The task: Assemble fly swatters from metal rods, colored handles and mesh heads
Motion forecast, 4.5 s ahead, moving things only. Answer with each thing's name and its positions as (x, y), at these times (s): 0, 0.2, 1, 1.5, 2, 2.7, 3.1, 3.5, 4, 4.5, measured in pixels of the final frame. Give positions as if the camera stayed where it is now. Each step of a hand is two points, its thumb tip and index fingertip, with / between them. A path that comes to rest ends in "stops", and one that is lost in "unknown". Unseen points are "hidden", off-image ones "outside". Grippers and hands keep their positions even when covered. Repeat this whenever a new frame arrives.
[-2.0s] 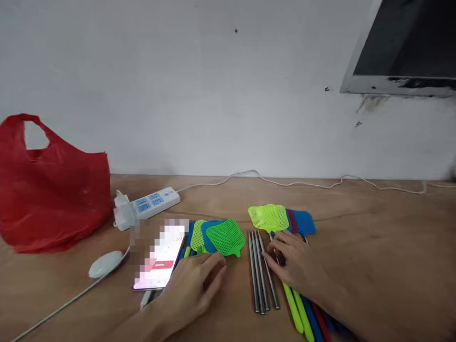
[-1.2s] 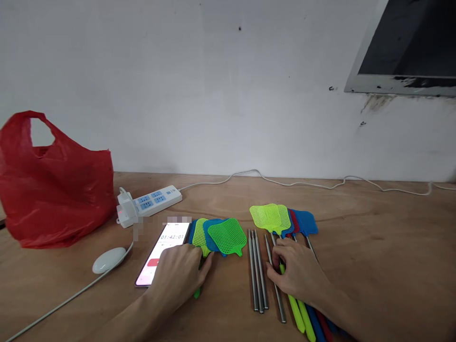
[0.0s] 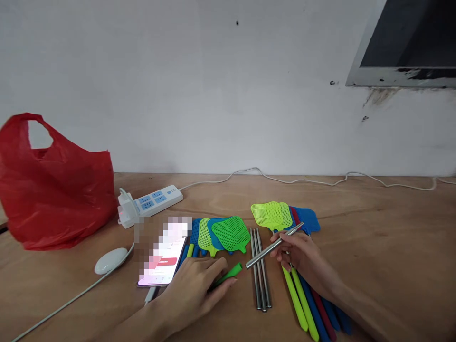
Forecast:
green plastic handle: (227, 276) (226, 276) (228, 282) (229, 283) (236, 274) (264, 266) (288, 287) (291, 292) (296, 296) (341, 317)
telescopic metal rod: (275, 245) (273, 247) (273, 250) (271, 260) (279, 247) (294, 230) (291, 233) (291, 236) (290, 236) (279, 263)
green mesh swatter head: (231, 234) (231, 234) (231, 234) (231, 234) (231, 234) (231, 234) (224, 250) (226, 255) (227, 259) (226, 243)
left hand: (231, 277)/(222, 286) (232, 278)/(222, 285) (235, 287)/(220, 289) (238, 291)/(224, 288) (231, 284)/(225, 290) (236, 281)/(242, 262) (228, 269)/(232, 245) (229, 278)/(231, 242) (227, 286)/(230, 246) (231, 266)/(223, 232)
right hand: (279, 233)/(272, 242) (278, 236)/(272, 247) (275, 244)/(274, 246) (267, 267)/(260, 261) (275, 243)/(268, 246) (290, 224)/(282, 234) (287, 225)/(286, 243) (287, 225)/(285, 245) (285, 226)/(286, 246) (271, 251)/(280, 285)

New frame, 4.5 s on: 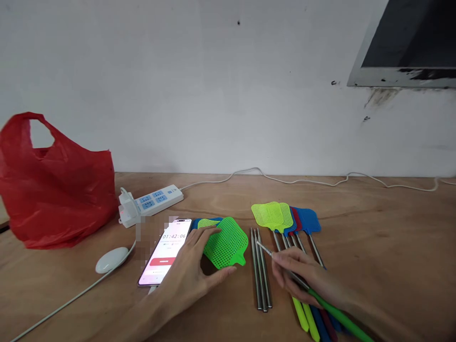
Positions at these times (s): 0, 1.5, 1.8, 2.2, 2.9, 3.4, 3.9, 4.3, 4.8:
green plastic handle: (342, 318) (339, 323) (338, 323) (335, 323) (320, 304) (237, 272) (221, 288) (222, 288) hidden
telescopic metal rod: (280, 263) (283, 282) (282, 283) (284, 284) (292, 248) (267, 248) (255, 270) (258, 268) (260, 265)
green mesh swatter head: (227, 243) (228, 243) (228, 243) (228, 242) (270, 199) (310, 215) (305, 238) (311, 238) (313, 232)
left hand: (231, 266)/(223, 232) (219, 246)/(219, 221) (218, 248)/(217, 222) (219, 247)/(216, 221) (217, 239)/(218, 235) (236, 262)/(234, 274) (242, 281)/(237, 292) (244, 282)/(235, 293) (245, 280)/(233, 293)
right hand: (272, 251)/(280, 285) (263, 267)/(264, 294) (263, 267)/(261, 293) (265, 265)/(264, 295) (283, 229)/(278, 238) (280, 233)/(273, 236) (267, 255)/(264, 257) (274, 250)/(272, 254) (278, 246)/(276, 248)

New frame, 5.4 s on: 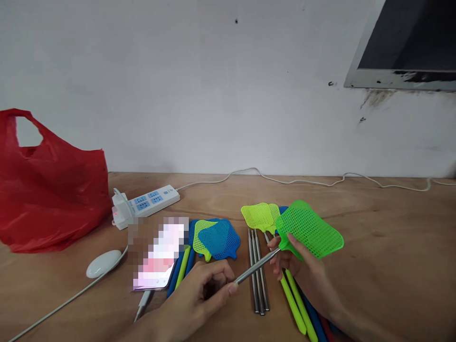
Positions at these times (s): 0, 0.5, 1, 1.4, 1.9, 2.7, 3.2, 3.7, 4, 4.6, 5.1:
green plastic handle: hidden hidden hidden hidden hidden (218, 292) (218, 285) (212, 286) (219, 283) (231, 279) (235, 273)
telescopic metal rod: (256, 266) (255, 268) (256, 275) (261, 258) (255, 265) (259, 268) (263, 256) (259, 260) (257, 262) (258, 264) (265, 251)
green mesh swatter head: (308, 231) (309, 234) (315, 238) (327, 214) (314, 227) (322, 234) (324, 221) (327, 226) (319, 234) (311, 239) (306, 228)
left hand: (239, 283)/(227, 297) (237, 286)/(225, 298) (241, 291)/(229, 303) (234, 280)/(221, 295) (239, 283)/(227, 295) (237, 288)/(231, 302) (237, 279)/(227, 296) (222, 287)/(217, 301) (226, 286)/(222, 301) (240, 277)/(237, 295) (236, 275)/(236, 287)
right hand: (286, 235)/(271, 246) (284, 240)/(269, 250) (275, 253)/(269, 257) (297, 224)/(296, 228) (280, 242)/(274, 246) (274, 249)/(273, 253) (299, 227)/(285, 233) (307, 225)/(296, 237) (294, 234)/(283, 247) (285, 241)/(273, 254) (284, 227)/(271, 239)

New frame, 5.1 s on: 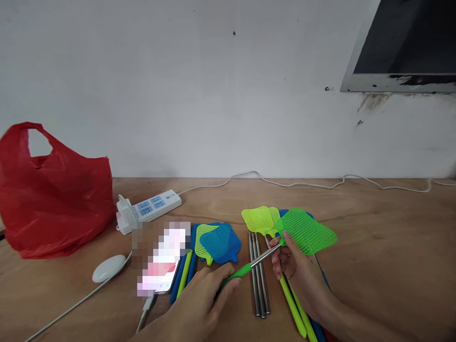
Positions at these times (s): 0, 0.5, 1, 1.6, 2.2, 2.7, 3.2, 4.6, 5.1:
green plastic handle: (236, 276) (291, 299) (285, 315) (286, 320) (285, 321) (284, 305) (287, 315) stops
telescopic metal rod: (265, 255) (286, 252) (278, 264) (275, 273) (271, 274) (274, 259) stops
green mesh swatter head: (305, 232) (275, 204) (265, 218) (261, 229) (255, 232) (265, 221) stops
blue plastic handle: (191, 270) (191, 270) (189, 286) (188, 302) (189, 299) (190, 304) (188, 306) (224, 281) (221, 291)
telescopic metal rod: (262, 274) (262, 274) (262, 274) (262, 274) (262, 274) (262, 274) (262, 274) (275, 282) (275, 280)
left hand: (237, 279)/(237, 290) (237, 269)/(229, 287) (220, 259)/(213, 274) (209, 254)/(197, 275) (205, 249)/(192, 267) (205, 259)/(200, 271) (199, 260)/(199, 265) (233, 280)/(234, 279) (230, 287)/(232, 290)
right hand: (283, 231)/(271, 243) (280, 225)/(281, 240) (268, 236)/(279, 257) (264, 246)/(280, 265) (263, 262)/(270, 264) (267, 244)/(269, 252) (271, 246)/(273, 250) (271, 263)/(272, 263) (272, 261)/(270, 258)

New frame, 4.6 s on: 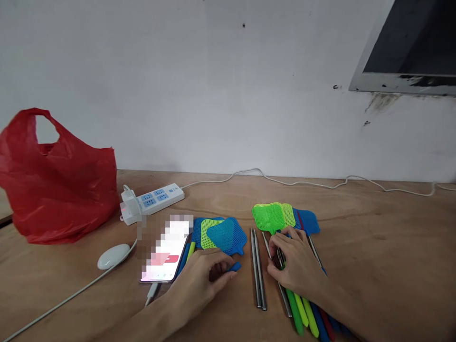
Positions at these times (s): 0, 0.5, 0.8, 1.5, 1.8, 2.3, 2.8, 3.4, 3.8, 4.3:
blue plastic handle: (229, 271) (227, 280) (227, 277) (226, 273) (226, 272) (228, 274) (232, 270) (235, 266) (265, 281) (304, 302)
telescopic metal rod: (277, 276) (277, 273) (277, 258) (267, 242) (267, 242) (264, 250) (267, 247) (275, 241) (292, 237) (294, 241)
blue mesh swatter head: (227, 236) (227, 236) (227, 236) (227, 236) (227, 236) (227, 236) (227, 236) (227, 236) (227, 236) (232, 247)
left hand: (235, 272)/(236, 271) (232, 278)/(234, 282) (234, 275)/(235, 276) (236, 269)/(236, 270) (236, 267)/(236, 268) (240, 270)/(238, 271) (240, 269)/(239, 264) (237, 268)/(236, 279) (242, 276)/(244, 272) (232, 271)/(235, 250)
right hand: (273, 257)/(274, 258) (274, 256)/(272, 252) (271, 243)/(277, 234) (282, 228)/(274, 233) (278, 231)/(274, 235) (276, 238)/(271, 242) (278, 235)/(273, 240) (284, 231)/(277, 238) (294, 228)/(282, 240) (289, 223)/(283, 238)

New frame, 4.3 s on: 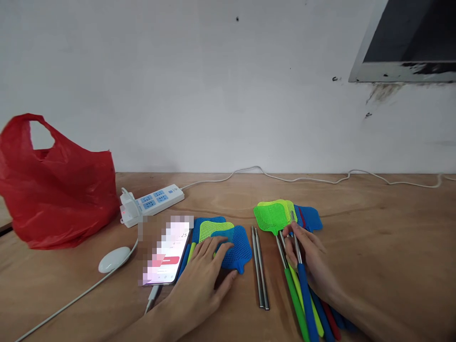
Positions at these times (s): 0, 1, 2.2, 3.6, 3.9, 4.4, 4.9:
blue plastic handle: (308, 302) (317, 306) (340, 316) (343, 322) (339, 319) (266, 307) (227, 299)
telescopic metal rod: (296, 239) (290, 247) (280, 275) (284, 282) (284, 274) (280, 253) (259, 263)
blue mesh swatter head: (233, 247) (234, 247) (230, 240) (229, 243) (233, 234) (294, 206) (304, 222)
yellow mesh swatter head: (214, 232) (213, 250) (214, 257) (213, 251) (213, 251) (216, 243) (216, 244)
left hand: (233, 271)/(236, 250) (236, 268)/(228, 234) (234, 255)/(224, 231) (223, 240)/(218, 226) (217, 232)/(215, 215) (232, 248)/(228, 270) (249, 283)/(242, 291)
right hand: (290, 221)/(284, 236) (283, 229)/(276, 243) (266, 266)/(263, 291) (264, 264)/(258, 288) (265, 253)/(257, 262) (284, 228)/(281, 236) (274, 246)/(272, 250)

